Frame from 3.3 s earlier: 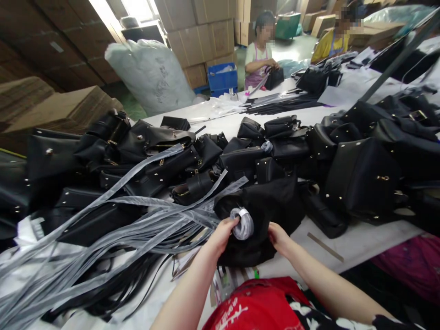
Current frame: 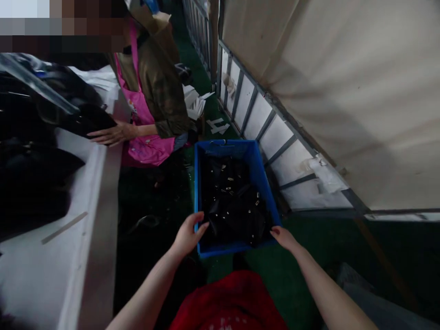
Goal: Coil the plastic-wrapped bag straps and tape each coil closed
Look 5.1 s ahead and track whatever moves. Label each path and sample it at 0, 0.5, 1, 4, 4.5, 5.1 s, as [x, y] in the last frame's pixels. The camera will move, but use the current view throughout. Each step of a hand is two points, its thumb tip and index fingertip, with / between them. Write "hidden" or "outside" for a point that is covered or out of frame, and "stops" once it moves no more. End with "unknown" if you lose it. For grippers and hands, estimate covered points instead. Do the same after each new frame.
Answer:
left hand: [209, 225]/[204, 217] [243, 217]/[241, 220] [219, 205]/[217, 206] unknown
right hand: [270, 232]/[270, 230] [254, 199]/[256, 192] [251, 200]/[254, 195] unknown

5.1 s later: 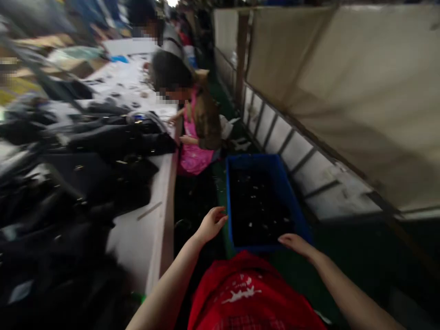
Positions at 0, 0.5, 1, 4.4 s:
left hand: [227, 218]/[226, 211] [252, 224]/[248, 217] [248, 221]/[243, 212] [238, 236]/[237, 226]
right hand: [278, 241]/[278, 243] [289, 222]/[289, 219] [277, 211]/[271, 201] [298, 265]/[298, 263]

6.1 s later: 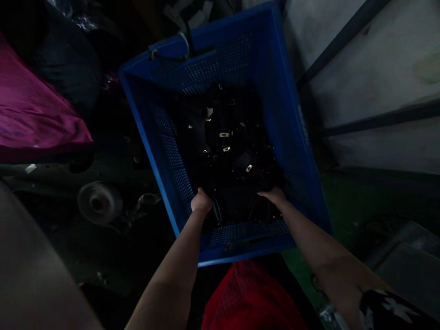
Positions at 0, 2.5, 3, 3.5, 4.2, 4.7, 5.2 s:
black handbag: hidden hidden hidden hidden [229, 196] [229, 194] [220, 200]

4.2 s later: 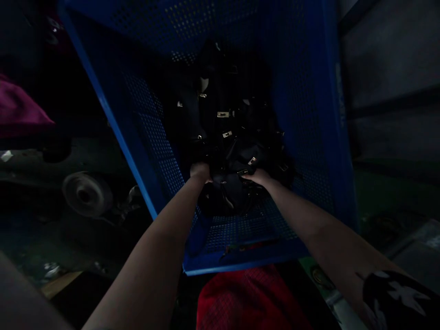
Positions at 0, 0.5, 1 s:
black handbag: [228, 191] [229, 189] [219, 196]
left hand: [212, 182]/[207, 171] [206, 173]/[202, 162] [206, 178]/[203, 172]
right hand: [243, 177]/[248, 172] [239, 172]/[249, 173] [238, 191]/[246, 194]

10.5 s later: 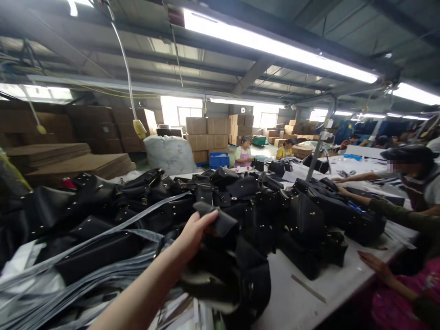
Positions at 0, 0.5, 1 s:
left hand: [218, 211]/[218, 214] [255, 171]/[248, 167] outside

